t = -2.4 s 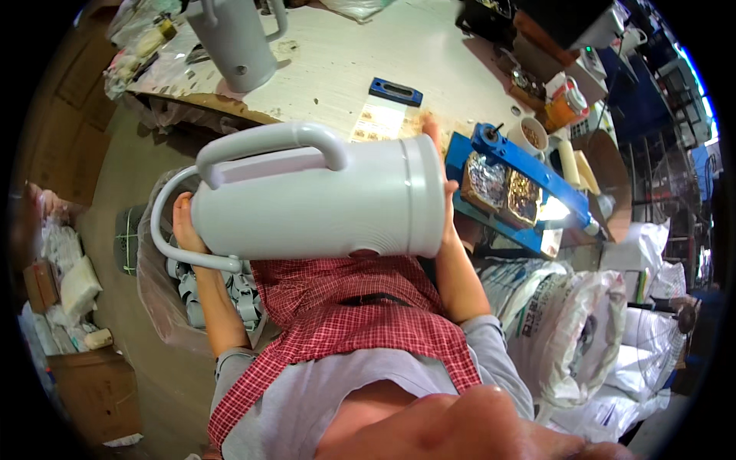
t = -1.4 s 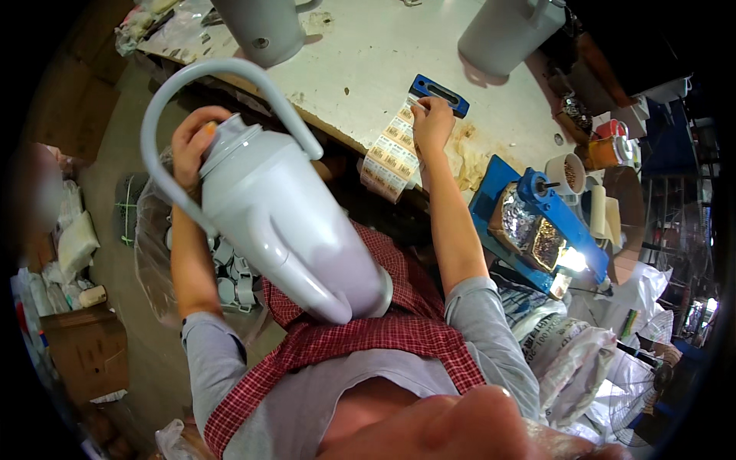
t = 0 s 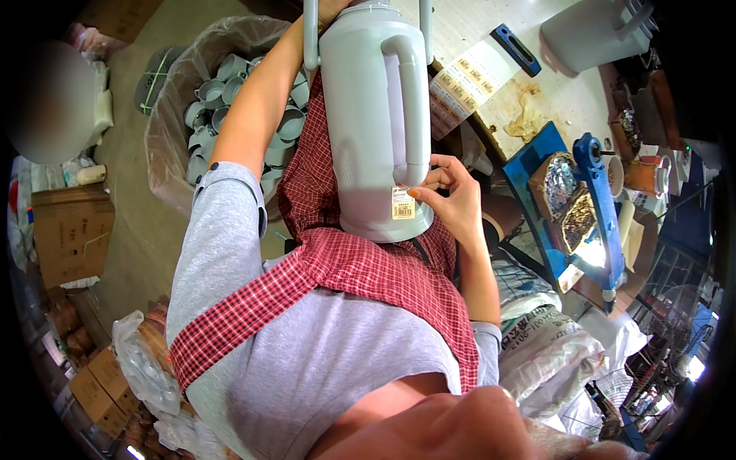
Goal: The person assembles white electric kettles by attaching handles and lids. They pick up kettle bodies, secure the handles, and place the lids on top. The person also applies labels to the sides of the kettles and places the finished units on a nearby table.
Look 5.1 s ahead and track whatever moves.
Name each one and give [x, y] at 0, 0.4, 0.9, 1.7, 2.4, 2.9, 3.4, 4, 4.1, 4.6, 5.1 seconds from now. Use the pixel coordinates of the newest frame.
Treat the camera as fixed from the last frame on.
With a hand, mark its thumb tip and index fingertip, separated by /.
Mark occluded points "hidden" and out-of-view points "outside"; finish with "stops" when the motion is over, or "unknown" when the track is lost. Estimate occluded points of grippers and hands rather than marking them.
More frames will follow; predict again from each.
white kettle body with carry handle: [374, 121] [371, 121] outside outside stops
white kettle body with carry handle: [592, 34] [592, 34] [592, 34] [592, 34] outside [399, 137] [391, 130] [370, 118] [380, 107] [407, 62] [418, 76]
small barcode label: [403, 204] [402, 197] [440, 21] outside stops
right hand: [414, 190]/[423, 162] [389, 242]/[412, 189] outside outside unknown

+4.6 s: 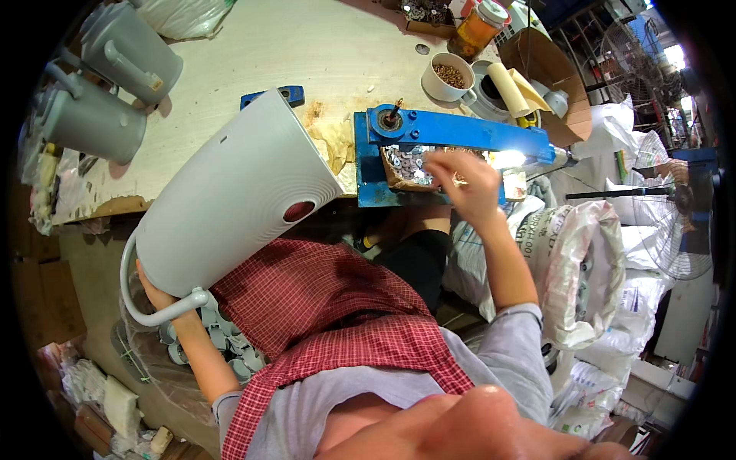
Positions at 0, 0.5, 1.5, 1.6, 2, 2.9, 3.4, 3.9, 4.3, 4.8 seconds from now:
white kettle body with carry handle: [236, 195] [252, 194] [347, 152] [391, 146] [433, 143] [375, 136] [380, 120] [399, 127] [432, 140] [445, 140]
white plastic side handle: hidden hidden hidden hidden hidden hidden hidden [614, 231] [509, 63] [483, 89]
left hand: [137, 262]/[152, 241] [144, 257]/[159, 239] [190, 172]/[218, 165] [247, 159]/[270, 159] [335, 148]/[336, 135] [269, 138]/[280, 133] [274, 125]/[282, 125] [293, 140]/[296, 131] [349, 155]/[342, 137] [359, 153]/[352, 133]
right hand: [428, 162]/[426, 150] [430, 171]/[426, 164] [479, 168]/[481, 157] [512, 177]/[511, 168] [539, 179]/[537, 169] [539, 242]/[553, 229] [572, 277]/[579, 269] [610, 243]/[622, 227] [508, 158]/[494, 141] [450, 78]/[451, 56]

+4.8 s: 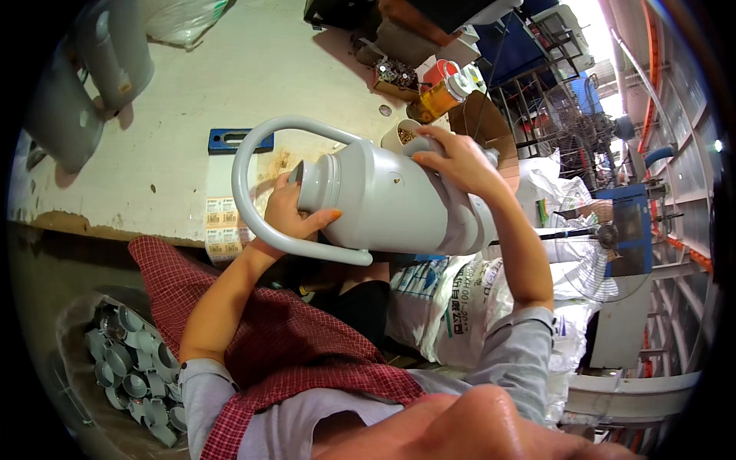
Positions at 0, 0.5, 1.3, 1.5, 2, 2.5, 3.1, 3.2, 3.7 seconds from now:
white kettle body with carry handle: [397, 201] [375, 199] [372, 198] [372, 198] [370, 193] [371, 206] [224, 265] [220, 267] [218, 249]
white plastic side handle: [449, 167] [427, 171] [419, 174] [419, 174] [421, 176] [375, 116] [169, 204] [164, 206] [141, 186]
small brass rivet: hidden hidden hidden hidden hidden hidden [414, 237] [410, 212] [379, 177]
left hand: [337, 217]/[325, 193] [342, 220]/[326, 189] [345, 221]/[324, 190] [346, 223]/[321, 193] [346, 225]/[327, 198] [216, 196]/[239, 194] [101, 344]/[117, 312] [99, 345]/[113, 313] [99, 343]/[109, 311]
right hand: [424, 155]/[425, 132] [423, 185]/[409, 158] [424, 188]/[408, 162] [423, 187]/[406, 162] [418, 189]/[401, 164] [444, 210]/[461, 201] [413, 234]/[415, 227] [409, 223]/[411, 216] [381, 175]/[384, 175]

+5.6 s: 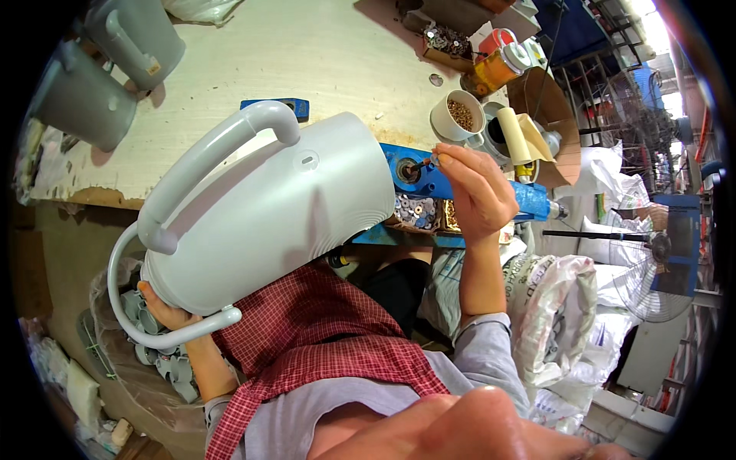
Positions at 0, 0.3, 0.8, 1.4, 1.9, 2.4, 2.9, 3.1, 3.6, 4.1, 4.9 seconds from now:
white kettle body with carry handle: [270, 216] [278, 218] [317, 199] [338, 190] [333, 193] [334, 197] [339, 202] [330, 204] [289, 176] [180, 168] [272, 257]
white plastic side handle: [205, 155] [217, 155] [273, 137] [306, 130] [348, 117] [316, 114] [283, 116] [274, 119] [343, 110] [253, 164] [196, 209]
round white kettle base cap: hidden hidden hidden hidden hidden hidden hidden hidden hidden [442, 411] [426, 264]
left hand: [140, 284]/[157, 256] [142, 281]/[162, 256] [144, 241]/[162, 210] [169, 203]/[194, 186] [156, 182]/[187, 182] [158, 178]/[189, 178] [161, 184]/[191, 180] [156, 191]/[185, 181] [163, 171]/[184, 162] [177, 178]/[197, 173] [143, 297]/[163, 279]
right hand: [443, 164]/[446, 156] [441, 169]/[442, 154] [450, 220]/[459, 203] [449, 225]/[461, 211] [430, 151]/[428, 103] [432, 157]/[431, 111] [435, 156]/[441, 113] [426, 158]/[435, 116] [402, 148]/[415, 113] [459, 407]/[466, 407] [459, 344]/[446, 254]

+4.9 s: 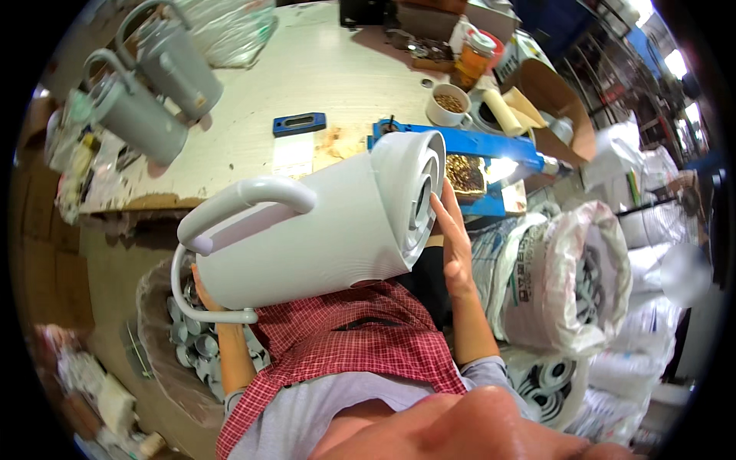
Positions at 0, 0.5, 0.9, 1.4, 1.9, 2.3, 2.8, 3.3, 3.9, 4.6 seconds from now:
white kettle body with carry handle: [305, 236] [308, 248] [287, 260] [263, 272] [266, 280] [229, 327] [239, 293] [260, 287] [261, 290] [266, 288]
white plastic side handle: [241, 195] [244, 200] [215, 205] [204, 241] [203, 250] [270, 371] [270, 306] [263, 281] [268, 284] [272, 277]
round white kettle base cap: [414, 193] [424, 204] [403, 200] [369, 209] [355, 220] [341, 286] [355, 317] [364, 314] [365, 322] [368, 319]
small barcode label: hidden hidden hidden hidden hidden hidden hidden hidden [290, 155] [280, 178]
left hand: [190, 264]/[210, 252] [193, 284]/[209, 271] [170, 306]/[187, 291] [160, 329]/[175, 312] [168, 332]/[181, 315] [130, 363]/[140, 327] [150, 266]/[164, 248] [166, 251]/[177, 240] [165, 254]/[180, 241] [168, 248]/[183, 238]
right hand: [456, 261]/[437, 192] [416, 282]/[417, 204] [392, 291]/[373, 207] [366, 194]/[352, 140] [360, 234]/[332, 177] [301, 218]/[301, 208] [290, 168]/[294, 162] [290, 162]/[292, 152] [291, 158]/[294, 147] [285, 171]/[285, 169]

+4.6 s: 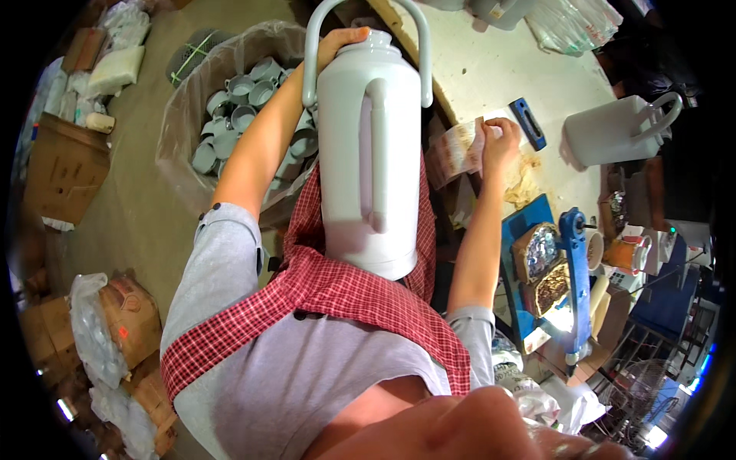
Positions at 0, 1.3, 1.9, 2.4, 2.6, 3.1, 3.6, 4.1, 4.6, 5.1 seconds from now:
white kettle body with carry handle: [368, 155] [373, 154] [361, 93] outside outside stops
white kettle body with carry handle: [612, 132] [612, 132] [612, 132] [612, 132] [613, 120] [455, 160] [417, 192] [406, 175] [409, 146] [433, 129]
white plastic side handle: [378, 155] [411, 141] [372, 105] outside outside stops
round white kettle base cap: [374, 266] [376, 261] [384, 218] [394, 8] outside hidden hidden hidden hidden hidden
small barcode label: [481, 125] [386, 245] [391, 200] hidden hidden hidden hidden hidden hidden hidden
small brass rivet: hidden hidden hidden hidden hidden hidden hidden [552, 282] [584, 221] [586, 214]
left hand: [366, 33]/[382, 45] [372, 28]/[388, 35] outside outside outside [501, 21]/[514, 42] [499, 118]/[464, 104] [461, 83]/[428, 82] [374, 23]/[387, 45] [374, 29]/[396, 43]
right hand: [489, 128]/[492, 127] [394, 234]/[403, 208] [466, 251]/[506, 215] [663, 140]/[674, 149] [662, 114]/[667, 119] [600, 96]/[598, 80] [545, 292]/[549, 291] [556, 285]/[558, 284] [588, 223]/[588, 228] [589, 220]/[588, 226]

